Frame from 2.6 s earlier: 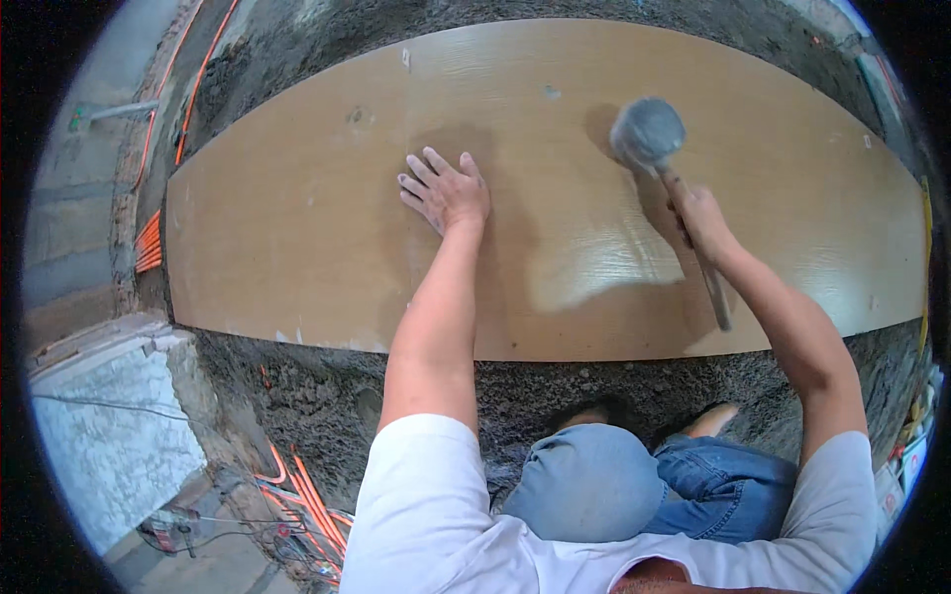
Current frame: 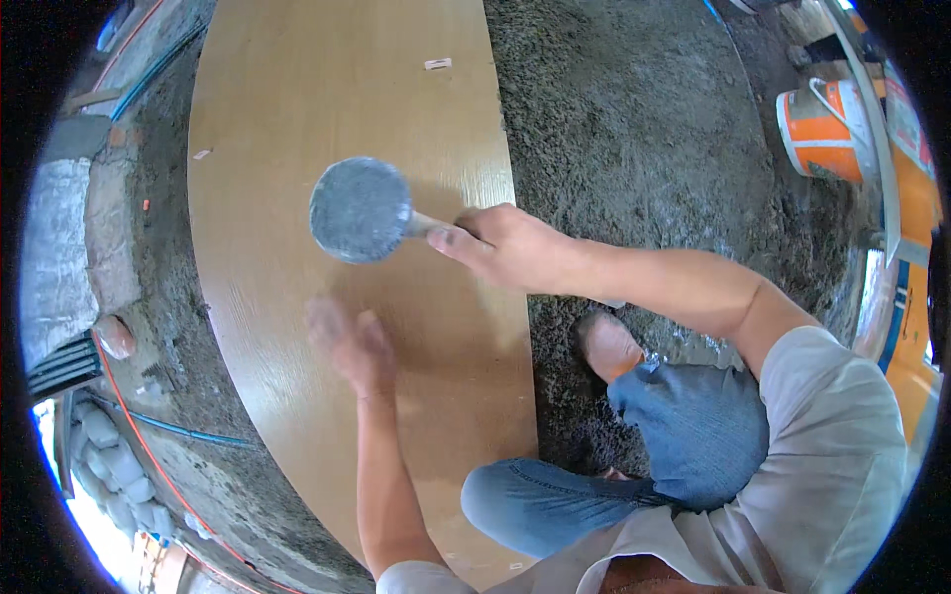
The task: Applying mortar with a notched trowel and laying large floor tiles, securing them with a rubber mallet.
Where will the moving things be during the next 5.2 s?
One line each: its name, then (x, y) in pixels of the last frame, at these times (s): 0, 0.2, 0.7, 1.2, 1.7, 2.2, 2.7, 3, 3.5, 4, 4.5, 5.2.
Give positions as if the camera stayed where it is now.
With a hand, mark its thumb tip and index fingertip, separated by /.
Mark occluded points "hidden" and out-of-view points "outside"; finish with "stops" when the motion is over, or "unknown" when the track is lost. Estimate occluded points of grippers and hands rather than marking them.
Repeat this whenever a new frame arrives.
rubber mallet with wooden handle: (371, 214) (318, 214) (291, 217) (215, 259) (271, 317) (285, 440) stops
thin white guide string: hidden hidden hidden hidden hidden hidden hidden hidden hidden hidden (260, 314) (250, 348)
left hand: (381, 320)/(355, 305) (348, 327)/(309, 320) (332, 334)/(293, 329) (301, 343)/(267, 354) (306, 370)/(274, 376) unknown
right hand: (431, 238)/(467, 255) (379, 232)/(417, 247) (341, 224)/(388, 249) (237, 261)/(274, 272) (307, 299)/(338, 302) (325, 419)/(337, 404) (322, 413)/(347, 407) (277, 349)/(256, 324) (217, 364)/(196, 339) (203, 319)/(200, 317) (208, 194)/(207, 199) (233, 346)/(232, 342)

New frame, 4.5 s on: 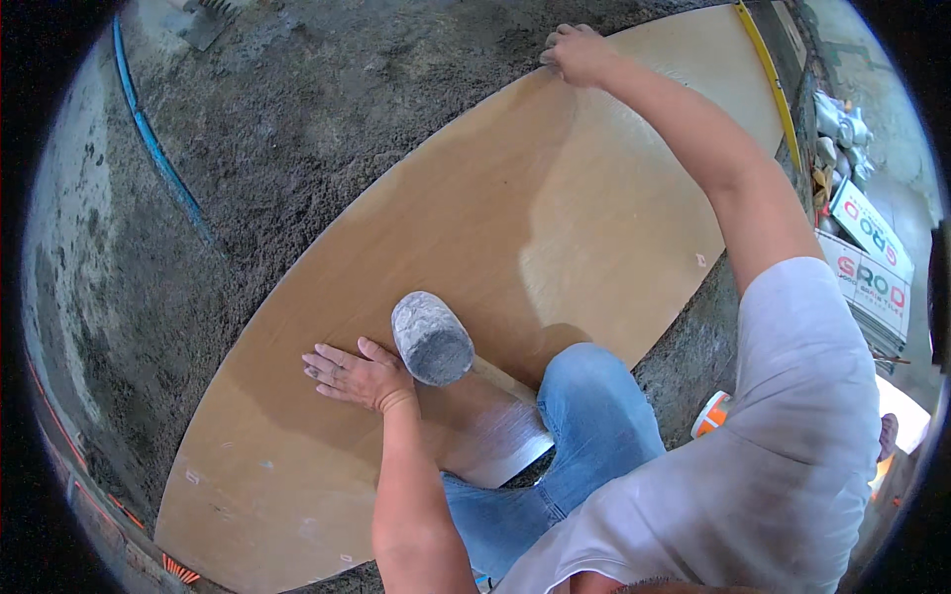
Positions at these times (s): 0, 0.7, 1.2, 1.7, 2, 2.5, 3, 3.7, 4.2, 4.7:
thin white guide string: (409, 151) (382, 166) (403, 155) (403, 168) (396, 168) (388, 170) (345, 165) (348, 181) (251, 308) (251, 308)
right hand: (566, 69)/(552, 61) (418, 159)/(418, 153) (472, 115)/(454, 99) (598, 52)/(592, 50) (590, 53)/(584, 53) (473, 116)/(475, 114) (380, 141)/(353, 126) (587, 18)/(593, 1) (563, 13)/outside (268, 182)/(267, 177)

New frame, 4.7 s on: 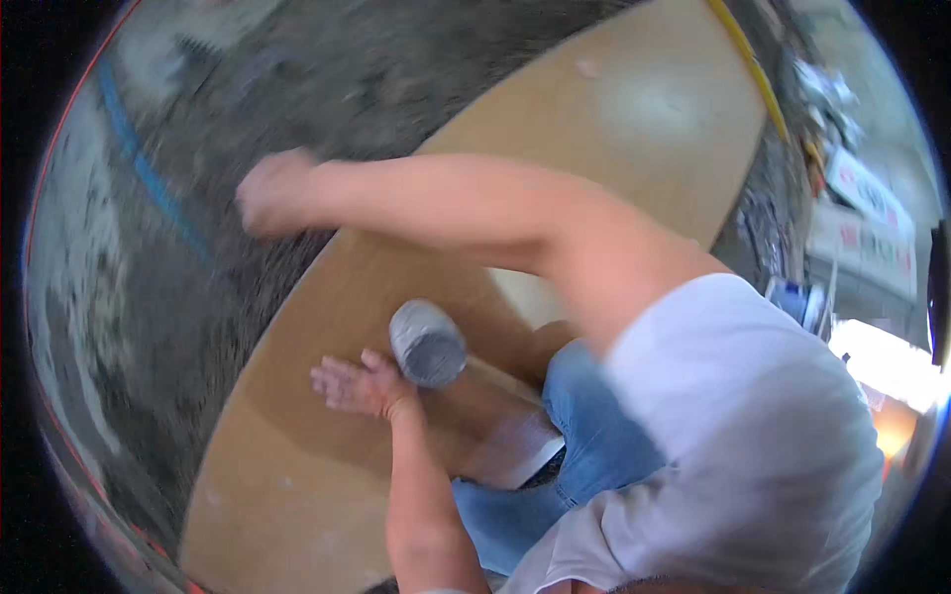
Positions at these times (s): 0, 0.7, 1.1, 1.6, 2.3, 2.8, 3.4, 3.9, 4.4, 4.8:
thin white guide string: (263, 324) (263, 324) (263, 324) (262, 332) (238, 371) (238, 372) hidden hidden hidden hidden
left hand: (364, 354)/(323, 361) (386, 329)/(336, 340) unknown
right hand: (272, 201)/(272, 197) (396, 124)/(408, 113) (464, 176)/(470, 165) (277, 316)/(272, 301) (239, 371)/(243, 364) (292, 292)/(293, 286) (276, 158)/(268, 129) (473, 242)/(474, 230) (464, 280)/(454, 260) (456, 269)/(445, 250)

